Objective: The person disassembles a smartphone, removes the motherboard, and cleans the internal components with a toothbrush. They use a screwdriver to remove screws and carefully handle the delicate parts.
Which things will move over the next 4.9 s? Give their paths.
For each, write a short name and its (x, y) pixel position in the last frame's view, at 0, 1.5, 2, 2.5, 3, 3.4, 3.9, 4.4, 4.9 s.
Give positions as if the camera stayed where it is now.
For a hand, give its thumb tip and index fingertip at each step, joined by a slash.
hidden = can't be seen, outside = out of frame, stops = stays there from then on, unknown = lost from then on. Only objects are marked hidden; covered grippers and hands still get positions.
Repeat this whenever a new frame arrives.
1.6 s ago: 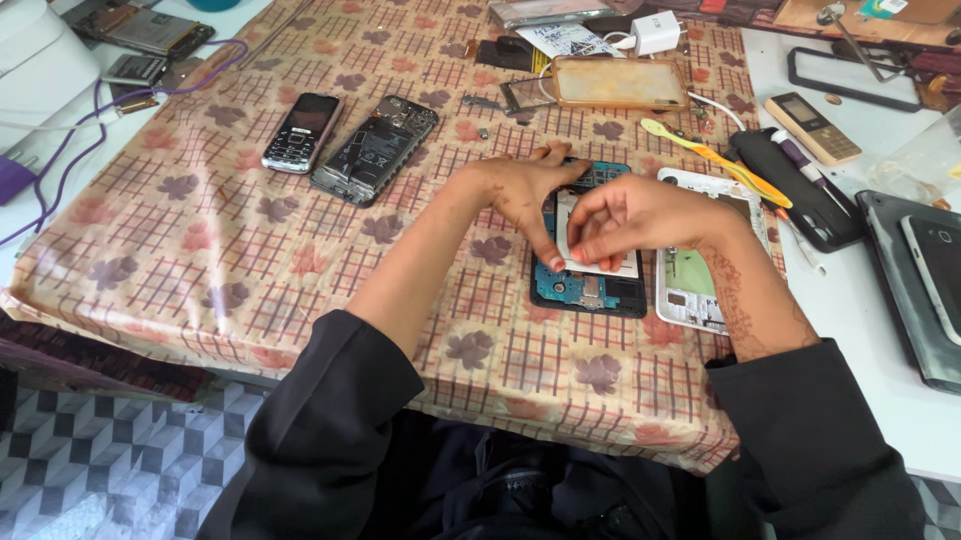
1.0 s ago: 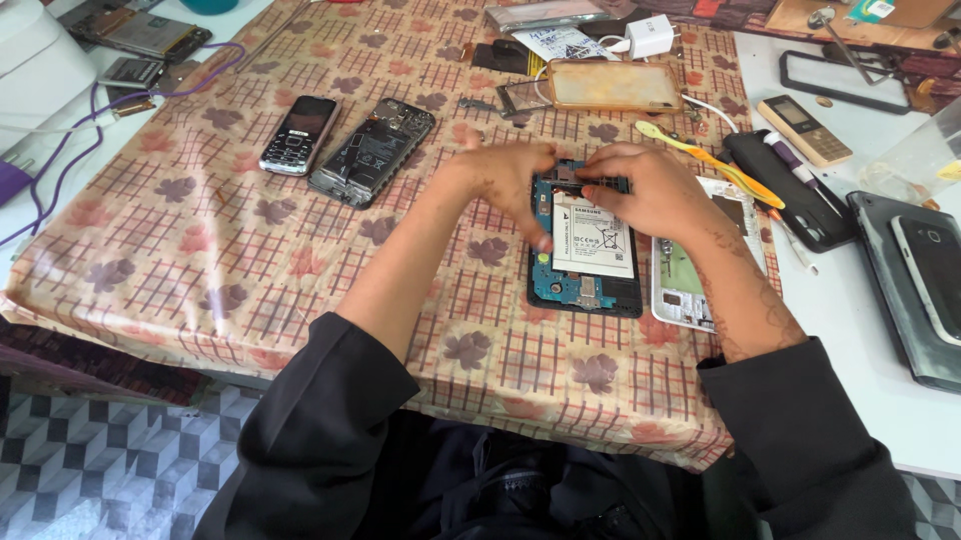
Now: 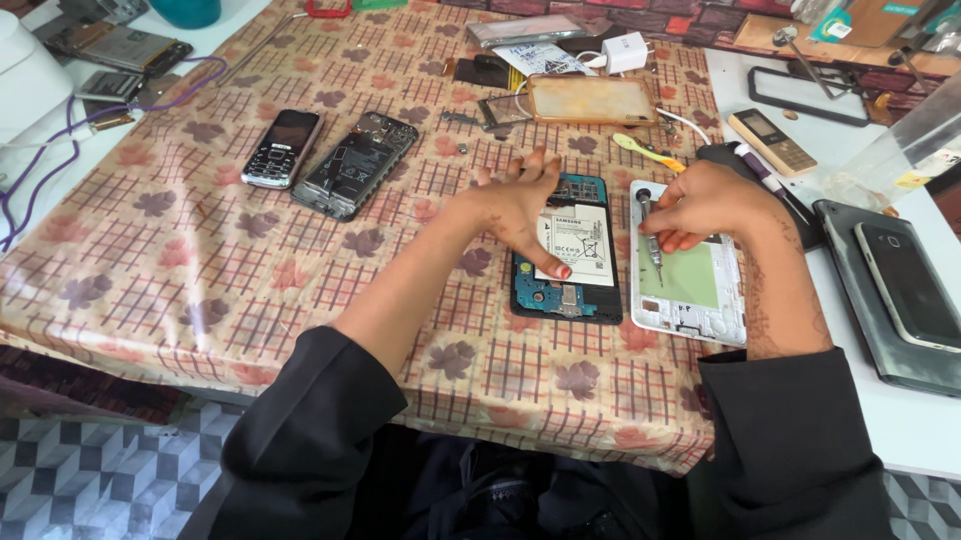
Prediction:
silver precision screwdriver: (650, 235) (674, 205) (659, 208) (575, 242) (571, 243) (571, 242) (571, 243) (569, 244) (567, 251)
left hand: (556, 285)/(549, 159) (561, 293)/(585, 199) (560, 292)/(587, 197) (532, 299)/(573, 199) (532, 300)/(570, 200) (532, 301)/(572, 200) (531, 301)/(569, 198) (532, 302)/(566, 202) (538, 312)/(560, 245)
right hand: (644, 227)/(657, 233) (673, 188)/(692, 147) (667, 179)/(674, 147) (581, 222)/(583, 178) (581, 224)/(580, 179) (581, 223)/(580, 180) (579, 224)/(580, 181) (575, 227)/(576, 183) (572, 237)/(568, 190)

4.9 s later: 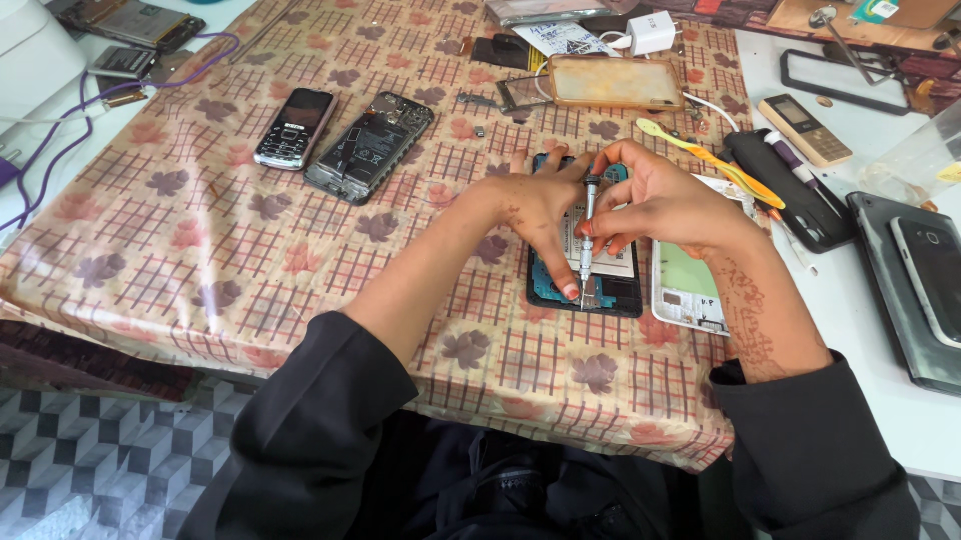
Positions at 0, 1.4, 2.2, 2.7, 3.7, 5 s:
silver precision screwdriver: (587, 240) (595, 228) (598, 231) (597, 231) (589, 228) (621, 270)
left hand: (555, 302)/(578, 234) (554, 306)/(603, 219) (554, 308)/(602, 217) (553, 306)/(603, 219) (556, 309)/(602, 225) (551, 303)/(609, 205)
right hand: (592, 226)/(589, 176) (606, 211)/(608, 164) (606, 213)/(609, 166) (606, 210)/(610, 167) (596, 223)/(597, 165) (616, 292)/(660, 247)

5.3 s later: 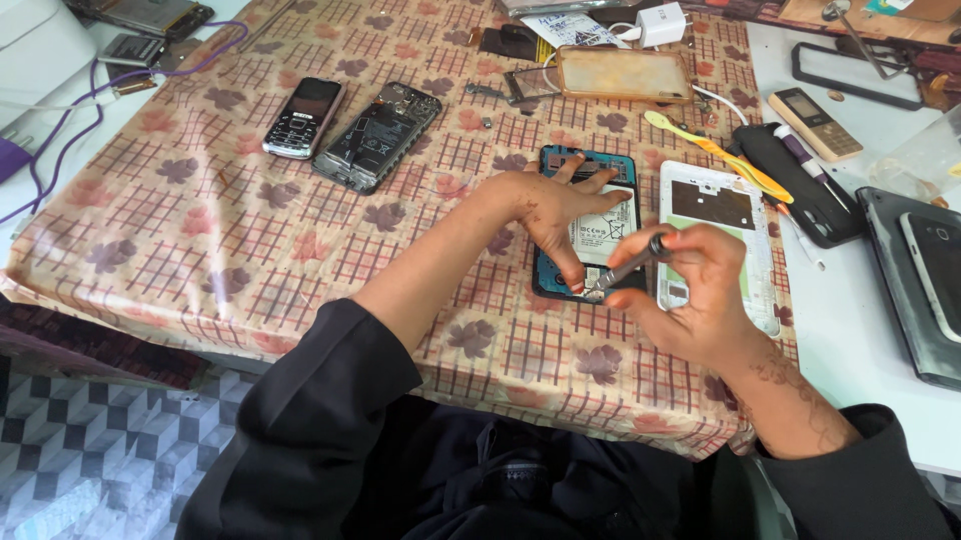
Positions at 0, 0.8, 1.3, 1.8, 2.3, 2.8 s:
silver precision screwdriver: (628, 267) (638, 264) (636, 249) (650, 249) (650, 252) (777, 194)
right hand: (623, 287)/(671, 245) (621, 284)/(685, 234) (626, 276)/(678, 222) (634, 281)/(697, 219) (626, 281)/(689, 221) (756, 211)/(849, 156)

